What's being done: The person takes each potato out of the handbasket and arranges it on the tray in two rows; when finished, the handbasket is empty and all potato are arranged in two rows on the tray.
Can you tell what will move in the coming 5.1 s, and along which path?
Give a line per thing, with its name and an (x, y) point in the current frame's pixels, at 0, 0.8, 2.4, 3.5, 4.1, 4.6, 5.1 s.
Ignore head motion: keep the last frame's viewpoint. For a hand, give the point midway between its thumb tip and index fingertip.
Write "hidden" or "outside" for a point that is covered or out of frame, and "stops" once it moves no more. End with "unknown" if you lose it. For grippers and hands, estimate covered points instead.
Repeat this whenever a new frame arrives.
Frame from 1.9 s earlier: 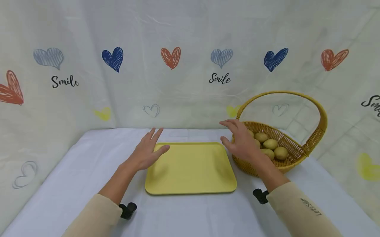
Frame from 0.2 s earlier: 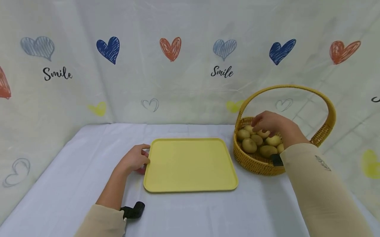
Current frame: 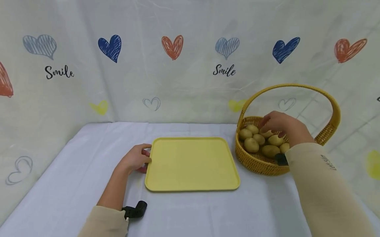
small yellow potato: (275, 140) (275, 140) (275, 141) hidden hidden (273, 131) (269, 126)

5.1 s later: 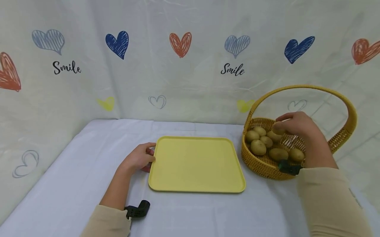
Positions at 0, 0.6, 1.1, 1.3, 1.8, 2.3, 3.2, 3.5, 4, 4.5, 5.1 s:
small yellow potato: (279, 128) (282, 121) (275, 117) (273, 117) (262, 115) (251, 117) (210, 120) (197, 125) (186, 132) (179, 137) (180, 142)
right hand: (282, 124) (284, 115) (279, 111) (278, 109) (267, 107) (257, 110) (214, 116) (200, 122) (187, 131) (180, 137) (180, 141)

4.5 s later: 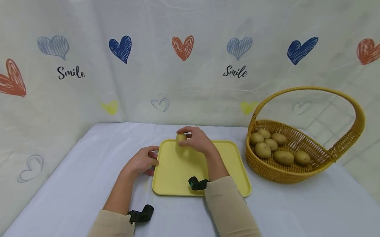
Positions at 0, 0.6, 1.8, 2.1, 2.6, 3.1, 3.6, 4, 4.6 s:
small yellow potato: (182, 140) (183, 145) (177, 148) (174, 148) stops
right hand: (183, 139) (183, 144) (179, 149) (176, 149) (176, 147) (178, 142) (180, 135) (185, 130) (196, 126)

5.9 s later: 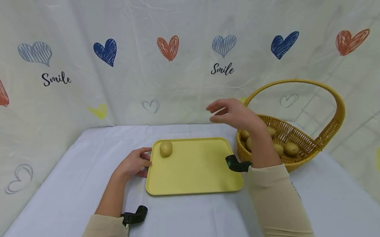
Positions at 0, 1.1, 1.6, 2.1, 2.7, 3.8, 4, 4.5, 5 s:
small brownish potato: (260, 138) (260, 138) (260, 138) (260, 138) (259, 138) (259, 139) (260, 139) (261, 132) (259, 125)
right hand: (213, 115) (251, 126) (267, 126) (264, 130) (263, 134) (264, 139) (264, 138) (265, 129) (263, 121)

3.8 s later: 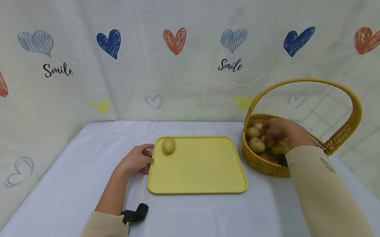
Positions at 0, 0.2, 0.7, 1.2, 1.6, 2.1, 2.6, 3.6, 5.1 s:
small brownish potato: (267, 140) (268, 140) (269, 133) (268, 126) (267, 122) (267, 121) (264, 119) (217, 120) (187, 138)
right hand: (272, 140) (272, 139) (273, 130) (271, 122) (269, 119) (271, 116) (269, 114) (223, 118) (190, 137)

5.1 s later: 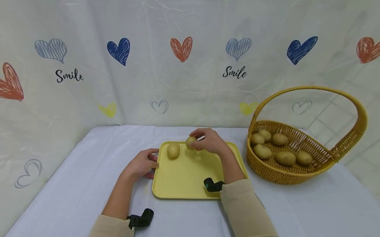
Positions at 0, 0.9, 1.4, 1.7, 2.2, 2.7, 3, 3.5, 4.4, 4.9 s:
small brownish potato: (192, 143) (189, 149) stops
right hand: (194, 141) (190, 148) (190, 149) (190, 149) (190, 149) (191, 148) (194, 141) (199, 131) (218, 117) (242, 115)

